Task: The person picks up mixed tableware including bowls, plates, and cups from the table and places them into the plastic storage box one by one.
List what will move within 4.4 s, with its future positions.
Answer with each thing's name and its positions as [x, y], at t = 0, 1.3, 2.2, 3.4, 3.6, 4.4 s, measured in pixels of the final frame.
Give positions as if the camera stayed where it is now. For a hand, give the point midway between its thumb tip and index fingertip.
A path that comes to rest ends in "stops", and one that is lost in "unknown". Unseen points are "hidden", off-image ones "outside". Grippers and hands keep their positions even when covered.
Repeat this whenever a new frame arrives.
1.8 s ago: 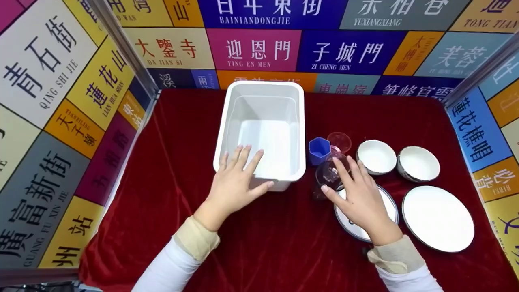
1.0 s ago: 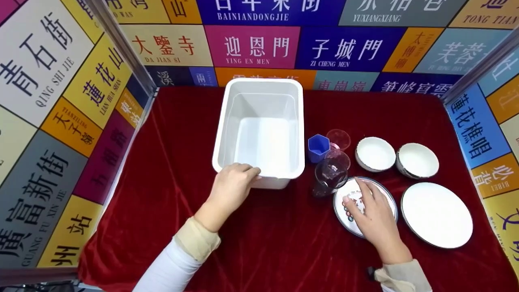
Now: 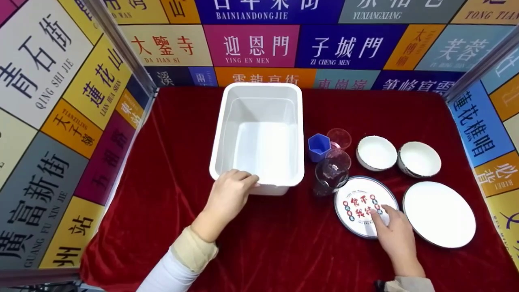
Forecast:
left hand: [263, 178] [260, 181] [261, 181] [267, 168] [268, 167] [275, 156]
right hand: [382, 204] [381, 180] [378, 182] [378, 189] [379, 188] [381, 185]

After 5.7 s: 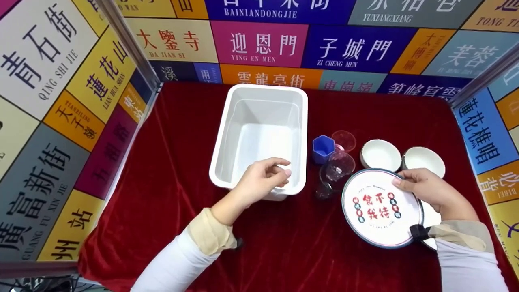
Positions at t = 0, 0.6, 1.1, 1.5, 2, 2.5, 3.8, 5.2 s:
blue-rimmed plate with red characters: [382, 208] [374, 194] [367, 187] [363, 182] [359, 178] [353, 178] [343, 175] [311, 149]
left hand: [295, 165] [308, 174] [316, 175] [318, 171] [324, 170] [325, 171] [318, 167] [287, 142]
right hand: [395, 179] [394, 170] [390, 165] [390, 163] [386, 161] [381, 163] [376, 161] [385, 168]

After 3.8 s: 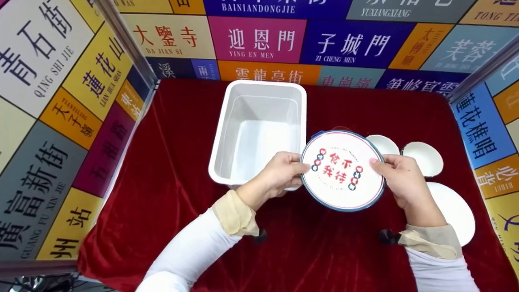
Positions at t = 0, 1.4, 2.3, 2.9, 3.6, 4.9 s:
blue-rimmed plate with red characters: [342, 170] [310, 145] [291, 128] [280, 118] [272, 118] [265, 133]
left hand: [317, 162] [286, 138] [269, 116] [259, 96] [258, 95] [259, 101]
right hand: [375, 156] [384, 163] [393, 170] [394, 174] [400, 177] [404, 179]

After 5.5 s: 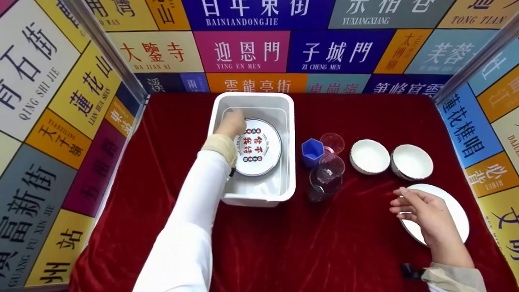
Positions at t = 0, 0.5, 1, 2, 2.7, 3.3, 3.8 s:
left hand: [247, 119] [245, 118] [249, 123] [253, 126] [253, 124] [255, 127] [257, 122]
right hand: [400, 187] [404, 189] [409, 190] [410, 195] [413, 194] [420, 193] [421, 193]

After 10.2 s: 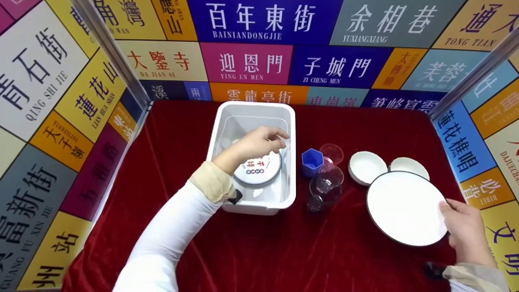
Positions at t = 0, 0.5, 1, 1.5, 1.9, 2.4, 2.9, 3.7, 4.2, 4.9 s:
plain white plate with dark rim: hidden [402, 200] [389, 192] [377, 185] [368, 182] [358, 181] [351, 180] [345, 178] [338, 175] [314, 158]
left hand: [290, 138] [296, 140] [306, 149] [316, 155] [324, 158] [331, 165] [327, 169] [322, 163] [315, 160] [292, 148]

